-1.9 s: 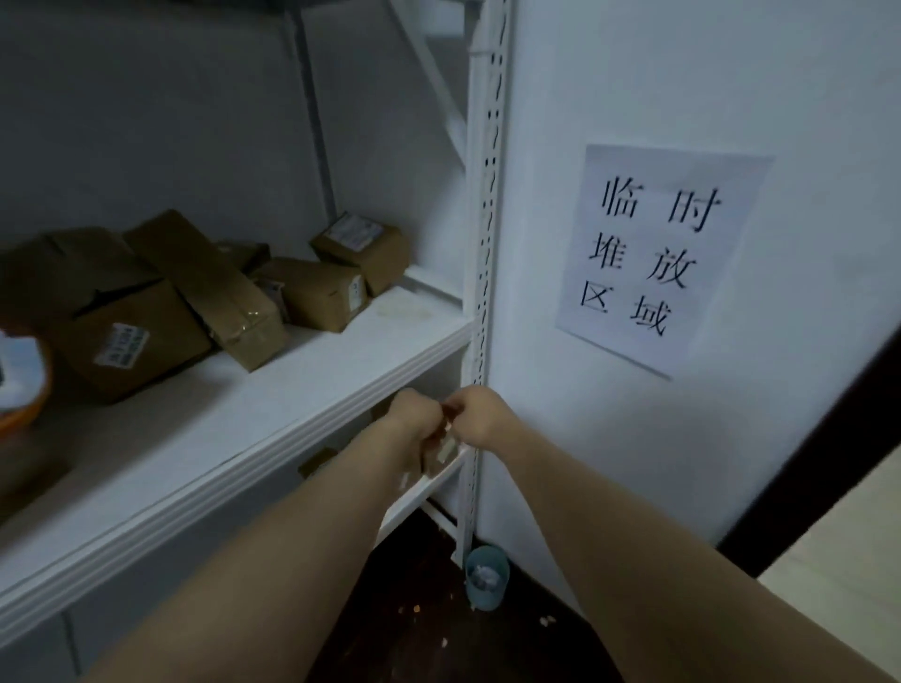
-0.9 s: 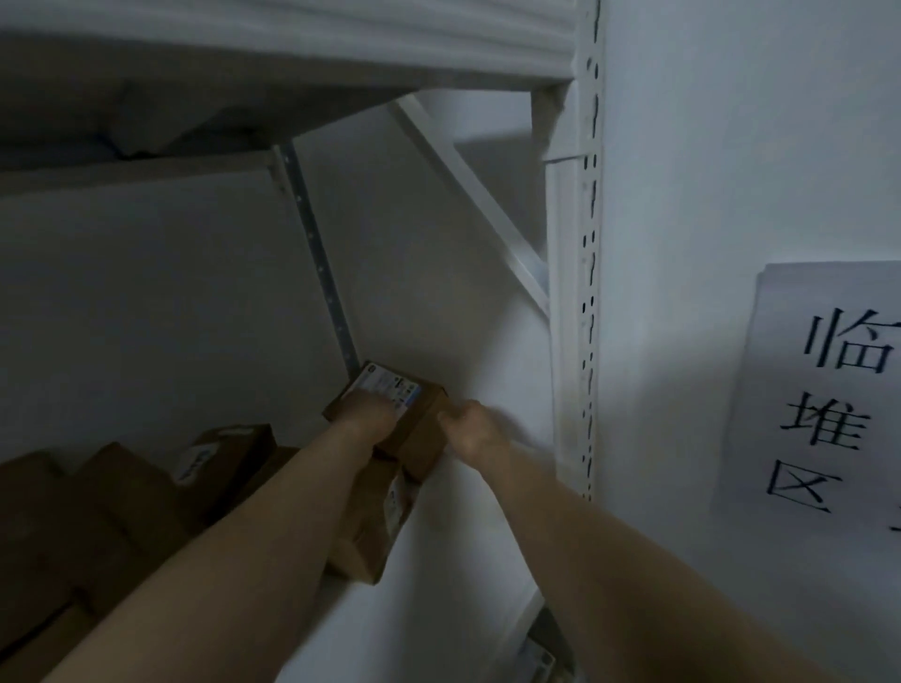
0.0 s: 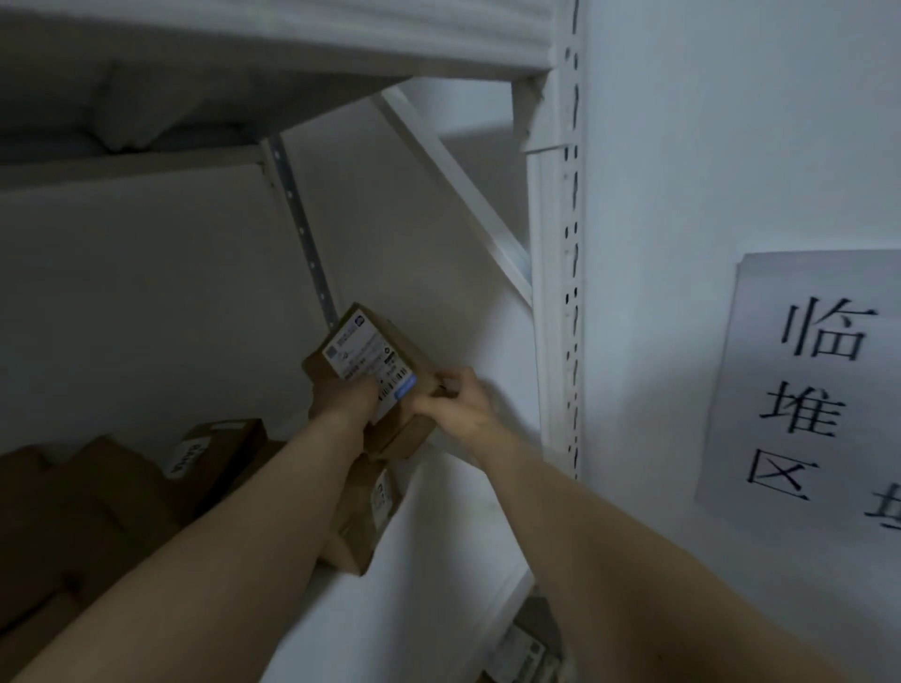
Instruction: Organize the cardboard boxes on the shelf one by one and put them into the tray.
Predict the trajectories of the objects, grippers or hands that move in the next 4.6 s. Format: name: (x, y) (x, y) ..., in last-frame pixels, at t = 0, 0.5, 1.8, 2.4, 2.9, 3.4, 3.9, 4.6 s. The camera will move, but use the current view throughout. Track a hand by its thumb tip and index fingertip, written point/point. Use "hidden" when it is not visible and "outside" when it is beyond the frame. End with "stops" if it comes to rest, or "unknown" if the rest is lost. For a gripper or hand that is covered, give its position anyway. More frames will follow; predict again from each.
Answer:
wide cardboard box with blue-marked label: (374, 382) (433, 499) hidden hidden outside outside hidden hidden
left hand: (369, 376)/(357, 372) (475, 470)/(385, 471) unknown
right hand: (403, 409)/(433, 376) (473, 625)/(545, 450) unknown

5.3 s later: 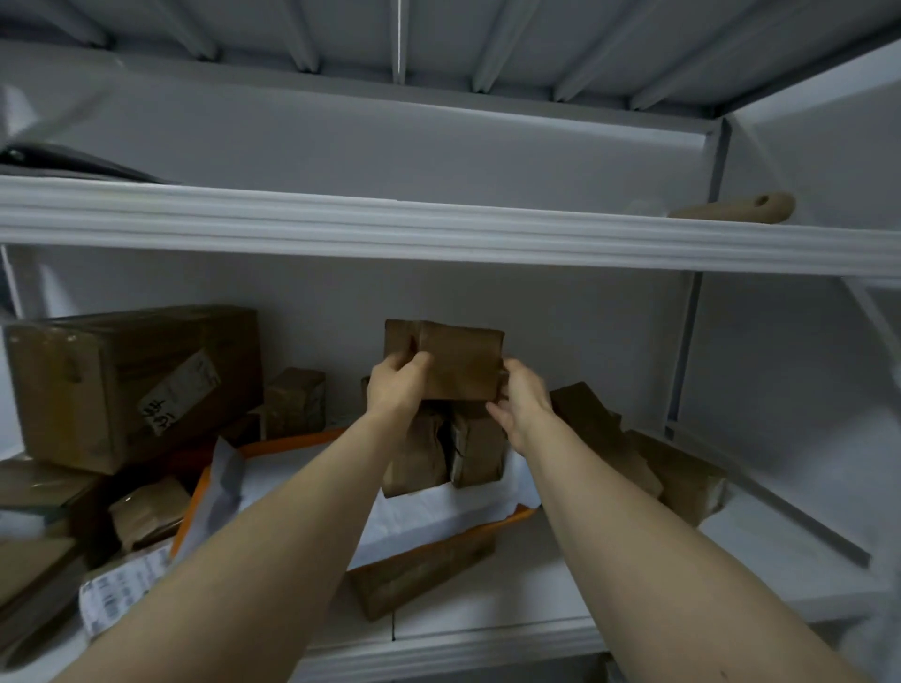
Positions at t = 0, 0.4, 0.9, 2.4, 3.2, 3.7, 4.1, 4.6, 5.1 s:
wide cardboard box with blue-marked label: (445, 360) (450, 369) (588, 415) outside (822, 184) stops
left hand: (431, 350)/(421, 354) (426, 345)/(415, 356) (622, 385)/(542, 430) outside (878, 268)/(896, 247) (804, 504)/(808, 507) unknown
right hand: (502, 360)/(499, 364) (492, 362)/(500, 376) (677, 413)/(652, 434) outside outside (866, 530)/(855, 530) (788, 552)/(788, 538) (700, 512)/(719, 457) (693, 488)/(711, 460)

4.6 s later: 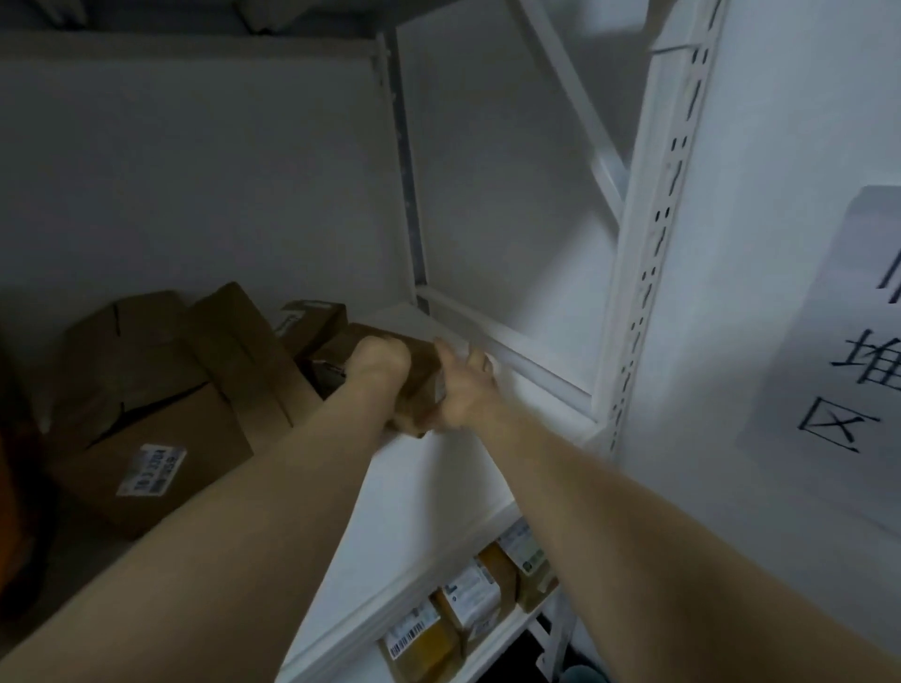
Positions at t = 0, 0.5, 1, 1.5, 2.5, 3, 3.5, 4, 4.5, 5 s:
small taped cardboard box with white labels: (390, 377) (400, 361) (527, 415) outside hidden hidden hidden hidden hidden hidden
left hand: (381, 354)/(368, 347) (361, 330)/(359, 333) (449, 388)/(438, 400) (514, 581)/(482, 586) outside outside outside unknown
right hand: (416, 422)/(437, 336) (405, 392)/(434, 340) (594, 385)/(557, 430) (748, 573)/(590, 637) outside outside outside/(439, 605) outside/(540, 533) outside/(389, 655) outside

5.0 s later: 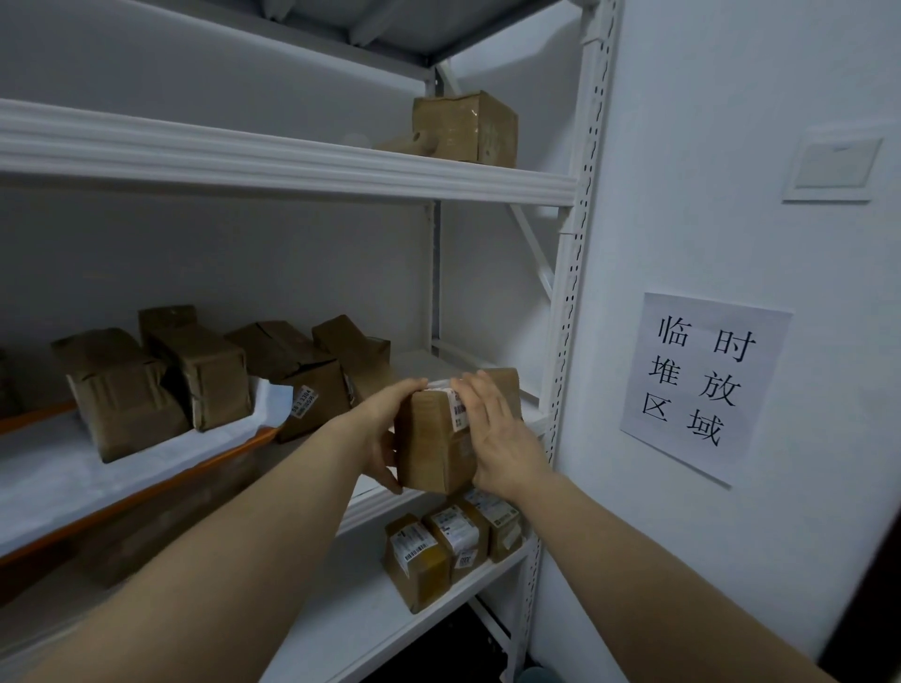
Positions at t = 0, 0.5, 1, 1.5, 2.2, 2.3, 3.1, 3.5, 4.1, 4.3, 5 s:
small taped cardboard box with white labels: (450, 430) (474, 408) (474, 411) (476, 416) (432, 413) (413, 418) (283, 426) (135, 474) outside outside outside
left hand: (433, 383)/(420, 421) (455, 408)/(452, 414) (485, 376)/(433, 350) (500, 386)/(463, 342) (368, 367)/(356, 362) (353, 363)/(341, 380) (200, 393)/(207, 415) (25, 415)/(40, 443) outside outside outside
right hand: (457, 467)/(457, 372) (469, 382)/(474, 407) (458, 468)/(519, 383) (471, 479)/(514, 381) (486, 412)/(477, 422) (473, 419)/(467, 421) (354, 417)/(351, 428) (205, 414)/(235, 416) (19, 444)/(111, 463) (1, 443)/(55, 483) outside/(18, 431)

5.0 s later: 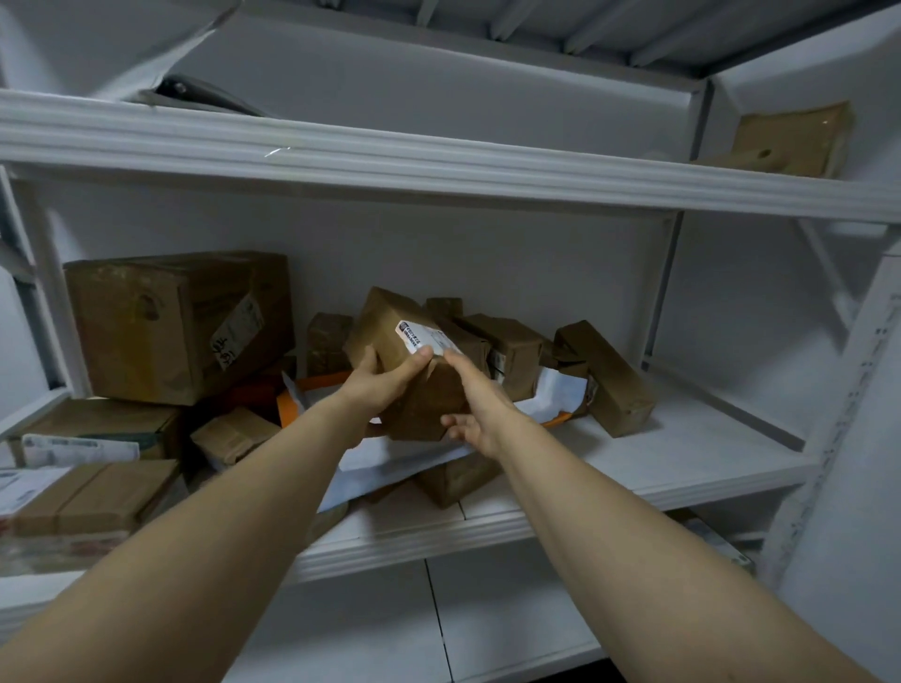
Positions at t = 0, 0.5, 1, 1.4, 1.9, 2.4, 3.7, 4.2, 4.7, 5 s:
small taped cardboard box with white labels: (411, 363) (418, 332) (675, 412) (727, 619) (595, 604) (580, 572) (592, 596) stops
long narrow cardboard box with white labels: (605, 376) (605, 376) (605, 376) (605, 376) (605, 376) (605, 376) (605, 376) (609, 366) (640, 369) (658, 399)
left hand: (432, 353)/(377, 346) (469, 361)/(414, 364) (662, 478)/(651, 472) (681, 587)/(683, 587) (633, 587)/(625, 603) (607, 584)/(580, 552) unknown
right hand: (441, 345)/(439, 378) (434, 385)/(480, 354) (694, 462)/(705, 472) (744, 615)/(801, 646) (634, 621)/(654, 586) (622, 618)/(617, 583) (649, 437)/(658, 421) (623, 405)/(644, 366) (651, 401)/(669, 394) (685, 452)/(679, 453)

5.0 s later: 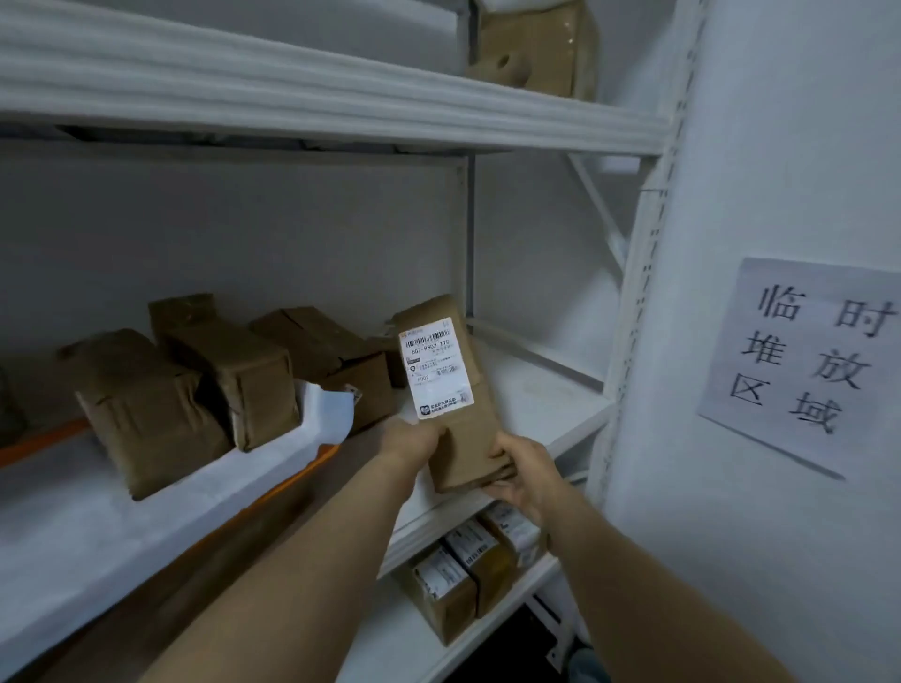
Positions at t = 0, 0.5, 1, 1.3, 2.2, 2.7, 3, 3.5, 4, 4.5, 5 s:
long narrow cardboard box with white labels: (449, 393) (491, 483) (537, 547) (537, 553) (637, 567) (595, 561) (593, 579) (567, 566) (530, 628) (522, 587) (546, 610)
left hand: (440, 423)/(428, 421) (497, 530)/(477, 504) (589, 652)/(516, 536) (606, 625)/(507, 508) outside/(537, 592) outside/(595, 563) outside/(658, 590) (600, 608)/(516, 576) outside/(585, 672) outside outside/(610, 682)
right hand: (483, 453)/(482, 449) (512, 562)/(501, 537) (522, 600)/(561, 516) outside/(601, 553) (700, 578)/(670, 613) (688, 576)/(655, 616) (645, 623)/(619, 632) outside/(629, 606) outside/(585, 633) outside outside

